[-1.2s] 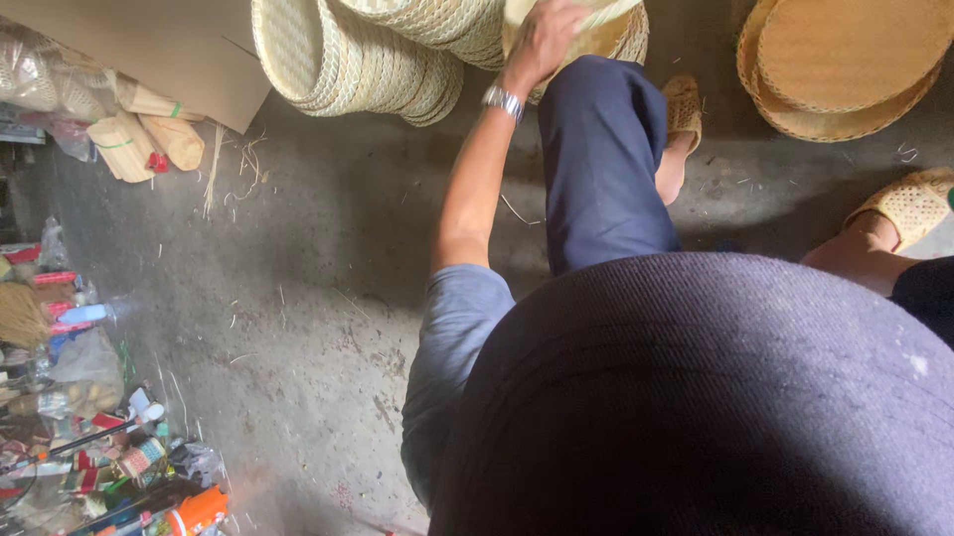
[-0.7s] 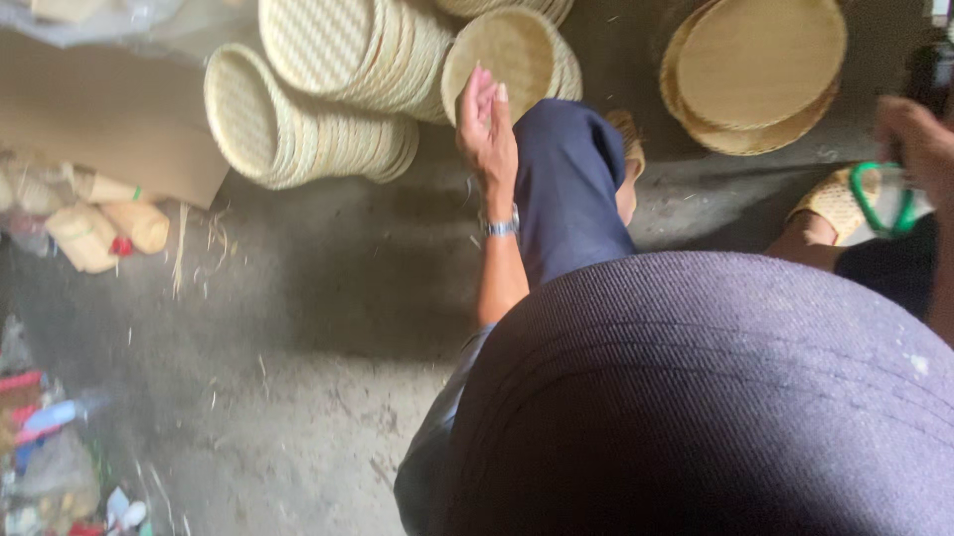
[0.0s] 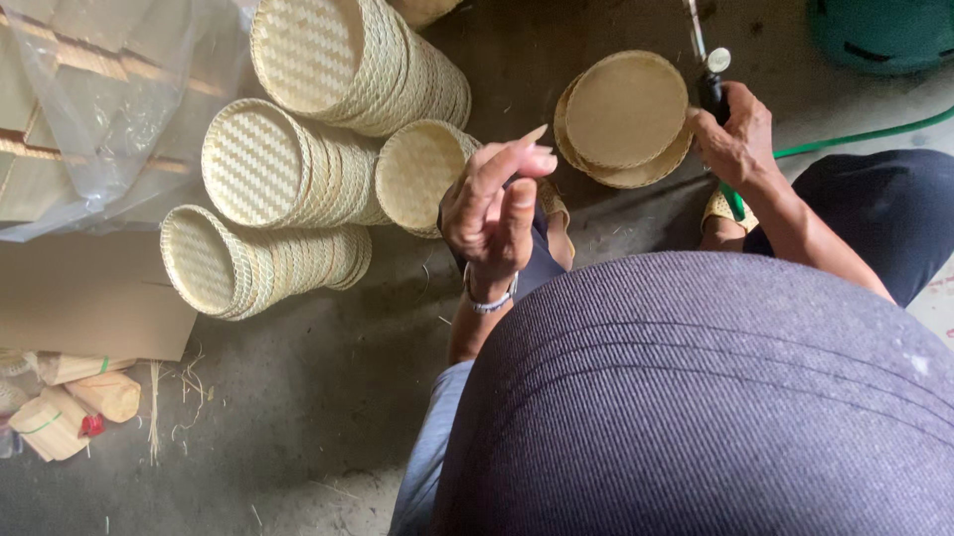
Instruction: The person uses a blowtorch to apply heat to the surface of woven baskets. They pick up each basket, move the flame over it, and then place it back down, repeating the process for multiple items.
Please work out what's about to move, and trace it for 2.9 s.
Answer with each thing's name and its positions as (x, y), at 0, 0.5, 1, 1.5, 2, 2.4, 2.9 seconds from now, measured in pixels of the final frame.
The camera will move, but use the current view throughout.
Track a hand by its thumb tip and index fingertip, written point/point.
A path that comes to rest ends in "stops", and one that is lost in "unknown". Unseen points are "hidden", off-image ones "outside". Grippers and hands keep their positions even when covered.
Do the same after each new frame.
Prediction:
blowtorch with green hose: (711, 86) (835, 20) outside outside (952, 368) (939, 356) (939, 356)
left hand: (528, 183)/(528, 149) (624, 197)/(628, 167) (614, 220)/(620, 193) (588, 254)/(592, 234) (576, 269)/(585, 249) (581, 260)/(596, 235) (682, 252)/(698, 210)
right hand: (694, 114)/(706, 106) (809, 57)/(810, 59) outside outside (935, 329)/(951, 360) (886, 329)/(910, 355) (823, 283)/(796, 274)

